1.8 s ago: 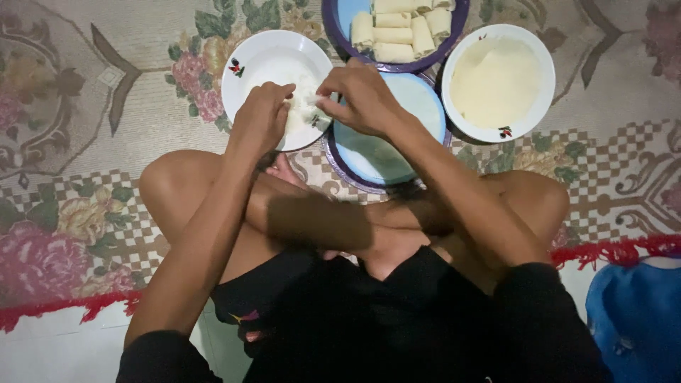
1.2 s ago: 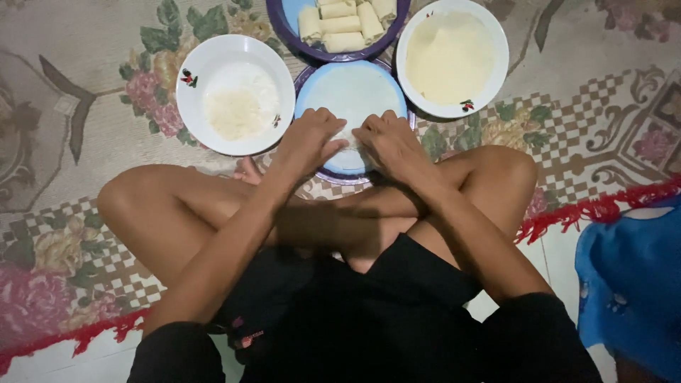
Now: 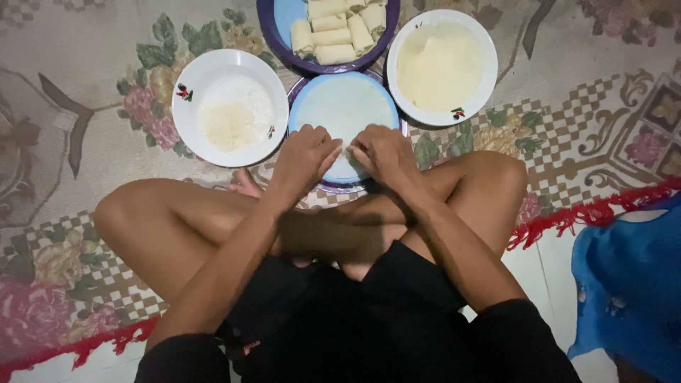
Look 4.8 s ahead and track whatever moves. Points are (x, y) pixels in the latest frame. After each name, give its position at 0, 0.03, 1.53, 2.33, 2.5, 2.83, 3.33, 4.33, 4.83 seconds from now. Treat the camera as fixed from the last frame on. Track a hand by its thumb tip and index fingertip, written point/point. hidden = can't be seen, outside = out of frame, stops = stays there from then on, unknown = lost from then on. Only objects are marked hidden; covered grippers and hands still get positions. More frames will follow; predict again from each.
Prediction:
left hand: (340, 149)/(338, 146) (340, 149)/(339, 146) (342, 158)/(342, 143) (336, 145)/(332, 146) (336, 141)/(337, 143) (336, 143)/(328, 149) (310, 149)/(303, 154) (206, 140)/(210, 139) (205, 137)/(210, 132)
right hand: (355, 149)/(353, 147) (355, 149)/(354, 149) (343, 148)/(341, 138) (361, 134)/(352, 134) (358, 138)/(353, 136) (358, 139)/(348, 139) (321, 137)/(317, 137) (236, 136)/(237, 133) (219, 127)/(227, 129)

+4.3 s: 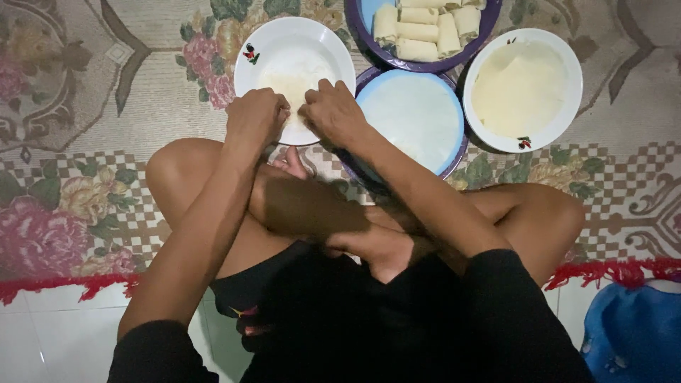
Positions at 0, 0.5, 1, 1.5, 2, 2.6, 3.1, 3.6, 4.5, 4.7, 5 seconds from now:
clump of grated cheese filling: hidden hidden (397, 155) (425, 160) (424, 162) (422, 161) hidden hidden hidden hidden (421, 161)
left hand: (279, 116)/(282, 115) (282, 114)/(286, 110) (344, 126)/(349, 121) (410, 155)/(413, 153) (422, 155)/(414, 155) (417, 153)/(406, 151) (319, 127)/(328, 116) (295, 115)/(288, 117) (302, 106)/(307, 103) (331, 116)/(337, 110) (388, 138)/(394, 139)
right hand: (309, 119)/(310, 116) (305, 109)/(312, 113) (392, 130)/(399, 135) (441, 159)/(445, 167) (440, 160)/(440, 162) (436, 158)/(433, 158) (373, 131)/(375, 134) (329, 114)/(324, 114) (333, 113)/(333, 113) (379, 125)/(379, 124) (430, 153)/(428, 153)

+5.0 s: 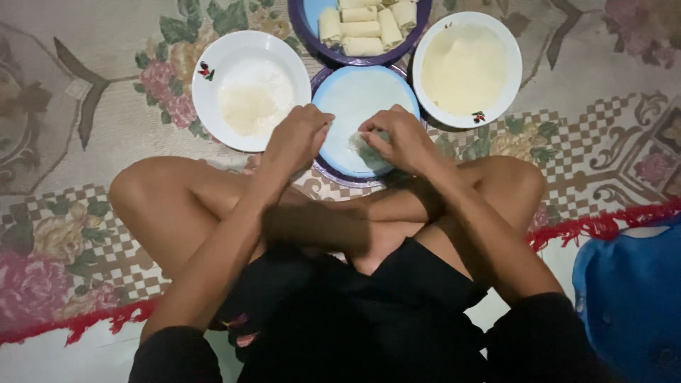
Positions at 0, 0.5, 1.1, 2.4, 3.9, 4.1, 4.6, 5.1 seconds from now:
clump of grated cheese filling: (359, 144) (369, 141) stops
left hand: (324, 127)/(332, 127) (362, 146)/(364, 136) (367, 147)/(367, 134) (359, 143)/(375, 132) (356, 131)/(366, 112) (362, 141)/(358, 135) (361, 134)/(353, 136) (361, 127)/(340, 138)
right hand: (366, 134)/(364, 135) (377, 149)/(376, 143) (385, 142)/(380, 139) (382, 140)/(373, 127) (383, 133)/(375, 128) (390, 128)/(388, 130) (381, 133)/(379, 137) (386, 125)/(393, 143)

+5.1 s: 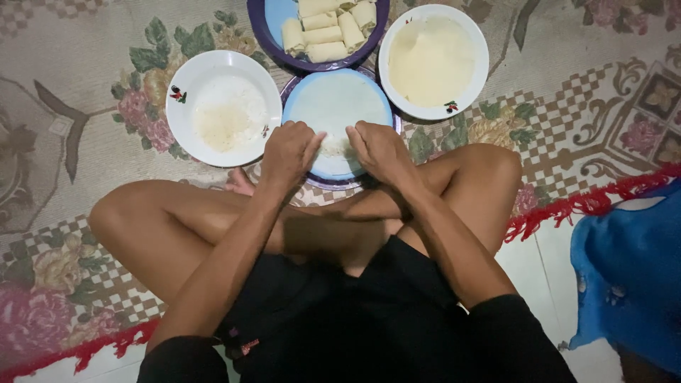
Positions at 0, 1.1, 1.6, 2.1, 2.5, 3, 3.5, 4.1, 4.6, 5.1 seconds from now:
left hand: (326, 134)/(310, 147) (312, 140)/(306, 147) (223, 137)/(219, 143) (199, 123)/(201, 121) (200, 123)/(200, 119) (241, 130)/(246, 123) (282, 130)/(287, 128) (323, 143)/(323, 136) (327, 153)/(327, 144) (327, 147)/(327, 141)
right hand: (350, 130)/(362, 147) (332, 137)/(345, 146) (270, 128)/(267, 132) (240, 129)/(235, 117) (231, 122)/(233, 121) (285, 132)/(290, 133) (351, 153)/(350, 148) (352, 154)/(348, 142) (358, 143)/(356, 136) (357, 136)/(352, 134)

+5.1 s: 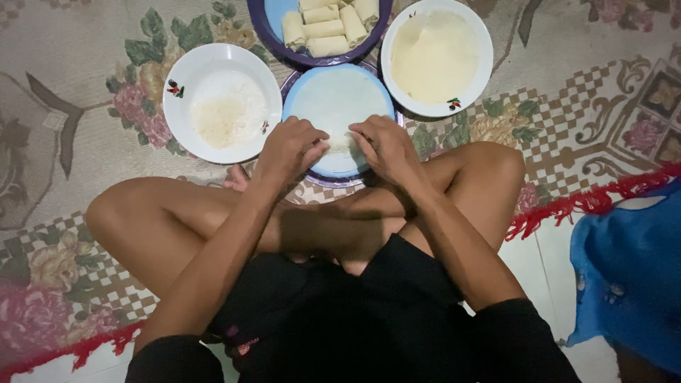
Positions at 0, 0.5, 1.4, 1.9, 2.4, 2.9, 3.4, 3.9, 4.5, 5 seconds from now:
left hand: (326, 146)/(326, 139) (335, 142)/(326, 141) (332, 141)/(318, 139) (318, 129)/(317, 130) (314, 131)/(318, 123) (309, 133)/(315, 126) (227, 118)/(230, 124) (208, 124)/(208, 123) (230, 123)/(234, 121) (304, 138)/(303, 141)
right hand: (356, 135)/(352, 132) (355, 138)/(356, 141) (349, 130)/(357, 135) (363, 128)/(355, 130) (378, 133)/(366, 119) (364, 138)/(357, 129) (284, 119)/(280, 115) (249, 125)/(249, 121) (267, 125)/(274, 126) (370, 144)/(367, 146)

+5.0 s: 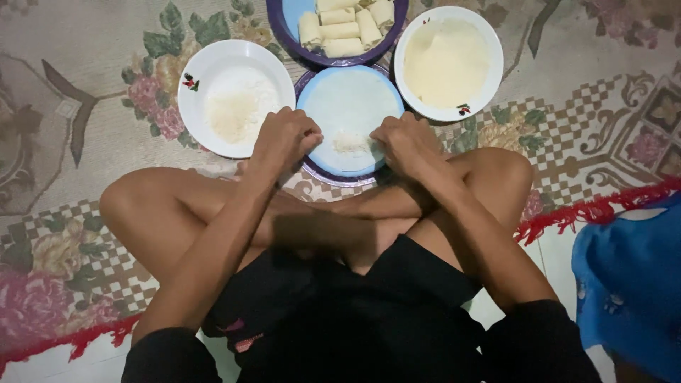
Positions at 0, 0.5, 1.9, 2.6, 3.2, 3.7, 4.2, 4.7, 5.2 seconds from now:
left hand: (318, 134)/(317, 137) (307, 117)/(305, 118) (322, 119)/(320, 94) (317, 132)/(316, 132) (331, 133)/(328, 133) (330, 136)/(327, 136) (337, 134)/(335, 135) (346, 135)/(343, 135) (348, 138)/(347, 138)
right hand: (384, 143)/(381, 145) (383, 141)/(386, 142) (400, 127)/(410, 116) (387, 128)/(393, 119) (351, 135)/(356, 124) (353, 141)/(352, 137) (346, 159)/(346, 136) (348, 165)/(344, 142) (363, 156)/(348, 143)

